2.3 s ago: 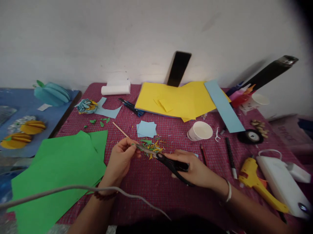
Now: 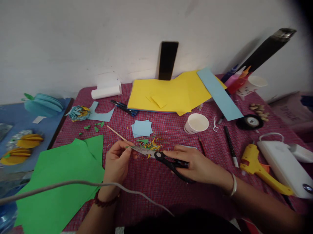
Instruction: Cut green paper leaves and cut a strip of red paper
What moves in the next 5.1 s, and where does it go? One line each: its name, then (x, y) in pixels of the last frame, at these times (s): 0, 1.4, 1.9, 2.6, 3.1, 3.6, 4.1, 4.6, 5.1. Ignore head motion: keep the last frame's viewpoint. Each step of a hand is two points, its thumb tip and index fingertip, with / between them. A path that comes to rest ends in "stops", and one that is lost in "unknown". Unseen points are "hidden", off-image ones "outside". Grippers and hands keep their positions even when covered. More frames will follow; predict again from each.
black-handled scissors: (164, 159) (160, 184) stops
small green paper leaf: (134, 148) (147, 157) (154, 160) (156, 159) (156, 160) (157, 162) (154, 162) (159, 162) (158, 160)
left hand: (134, 147)/(130, 150) (144, 159)/(148, 154) (150, 162)/(156, 159) (151, 161)/(157, 157) (154, 165)/(157, 156) (155, 161)/(154, 165) (145, 153)/(148, 160) (156, 166)/(158, 167) (156, 165)/(155, 164)
right hand: (176, 166)/(161, 152) (157, 158)/(155, 163) (158, 161)/(157, 163) (158, 159)/(159, 161) (158, 157)/(160, 161) (161, 153)/(160, 162) (158, 160)/(162, 163) (160, 158)/(161, 163) (158, 162)/(160, 166)

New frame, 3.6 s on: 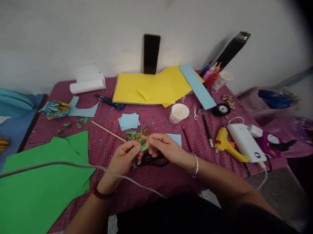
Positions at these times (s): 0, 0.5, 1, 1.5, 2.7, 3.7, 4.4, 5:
black-handled scissors: (147, 160) (147, 160) (147, 160) (147, 160) (147, 160) (142, 161) (151, 145) (150, 145)
small green paper leaf: (144, 148) (142, 148) (146, 148) (145, 146) (142, 145) (120, 137) (117, 136) (123, 137)
left hand: (142, 146)/(142, 151) (132, 141)/(136, 148) (144, 152)/(145, 152) (144, 151)/(143, 150) (146, 148)/(143, 147) (124, 140)/(120, 138) (121, 139)/(119, 142) (127, 139)/(124, 140)
right hand: (148, 139)/(147, 148) (145, 146)/(149, 149) (147, 144)/(148, 149) (145, 148)/(148, 151) (146, 147)/(148, 149) (160, 157)/(149, 153) (163, 159)/(154, 140) (162, 155)/(151, 142)

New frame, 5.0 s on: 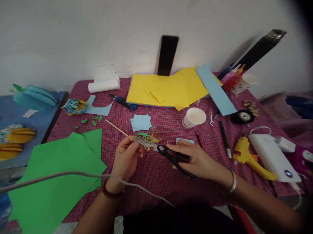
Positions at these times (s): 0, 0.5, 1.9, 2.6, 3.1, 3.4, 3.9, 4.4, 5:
black-handled scissors: (165, 151) (165, 151) (167, 149) (166, 152) (166, 152) (166, 148) (157, 161) stops
small green paper leaf: (137, 139) (138, 138) (141, 138) (142, 142) (142, 141) (137, 139) (148, 150) (157, 156) (152, 150)
left hand: (141, 141)/(137, 142) (141, 140)/(139, 141) (142, 140)/(138, 143) (146, 143)/(142, 144) (147, 143)/(142, 145) (143, 142)/(139, 144) (149, 152)/(150, 149) (155, 157)/(158, 155) (151, 150)/(152, 145)
right hand: (175, 161)/(164, 146) (174, 161)/(165, 145) (173, 163)/(166, 144) (174, 163)/(164, 147) (174, 162)/(164, 147) (172, 159)/(165, 144) (166, 163)/(160, 162) (158, 159)/(155, 162) (154, 151)/(152, 155)

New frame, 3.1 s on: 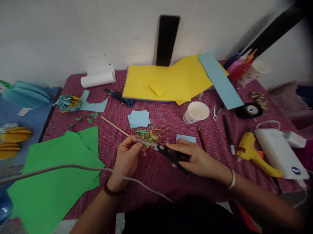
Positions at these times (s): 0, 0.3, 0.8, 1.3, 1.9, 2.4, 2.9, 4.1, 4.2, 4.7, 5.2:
black-handled scissors: (165, 150) (166, 145) (156, 163) stops
small green paper leaf: (139, 140) (133, 139) (145, 151) (154, 157) (149, 150) (151, 147) (151, 145) (153, 146) stops
left hand: (144, 142)/(139, 144) (140, 142)/(135, 143) (145, 153)/(147, 149) (152, 159)/(155, 156) (147, 150)/(150, 144) (148, 148)/(149, 144) (151, 147)/(150, 149) (152, 146)/(148, 149) (153, 146)/(150, 150) (158, 150)/(153, 150) (156, 148)/(152, 152)
right hand: (174, 160)/(163, 145) (172, 157)/(164, 141) (165, 163)/(159, 162) (155, 160)/(153, 163) (151, 151)/(150, 155) (154, 147)/(157, 155) (155, 148)/(156, 155) (156, 143)/(159, 145) (155, 144)/(159, 146) (156, 143)/(159, 146) (155, 146)/(158, 147)

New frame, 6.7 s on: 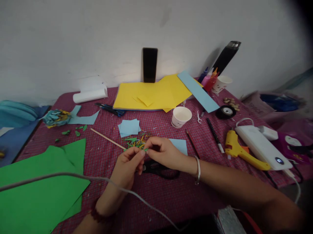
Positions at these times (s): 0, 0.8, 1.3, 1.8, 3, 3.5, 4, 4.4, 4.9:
black-handled scissors: (149, 168) (149, 168) (149, 168) (149, 168) (149, 168) (149, 168) (148, 169) (151, 165) (149, 184)
large green paper sheet: (39, 189) (39, 189) (39, 189) (39, 189) (36, 202) (33, 214) (29, 231) outside (31, 230)
left hand: (148, 151)/(142, 159) (142, 158)/(147, 159) (106, 136)/(113, 149) (128, 144)/(131, 144) (50, 148)/(50, 154) unknown
right hand: (148, 151)/(147, 154) (143, 144)/(147, 149) (154, 130)/(158, 138) (156, 163)/(155, 167) (153, 164)/(152, 169) (154, 166)/(153, 171) (160, 168)/(153, 167) (169, 167)/(153, 163) (174, 208)/(154, 179)

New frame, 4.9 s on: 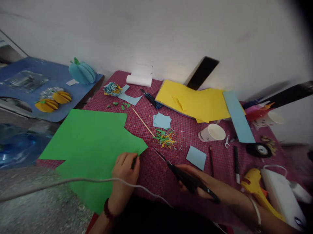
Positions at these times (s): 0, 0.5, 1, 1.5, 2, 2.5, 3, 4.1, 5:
black-handled scissors: (175, 170) (168, 169) (167, 166) (166, 165) (166, 165) (165, 164) (163, 162) (167, 170) (168, 168)
large green paper sheet: (97, 156) (103, 152) (102, 154) (102, 154) (102, 153) (102, 153) (102, 153) (103, 156) (103, 155)
left hand: (137, 157)/(138, 157) (143, 157)/(146, 155) (144, 158)/(147, 157) (144, 158)/(147, 159) (144, 158)/(147, 159) (144, 157)/(147, 158) (143, 158)/(147, 158) (142, 160)/(144, 165) (142, 160)/(143, 163)
right hand: (194, 195)/(175, 169) (175, 182)/(164, 165) (168, 177)/(161, 160) (166, 176)/(160, 159) (164, 174)/(159, 160) (165, 173)/(160, 159) (163, 169)/(159, 158) (167, 180)/(161, 166) (171, 179)/(163, 169)

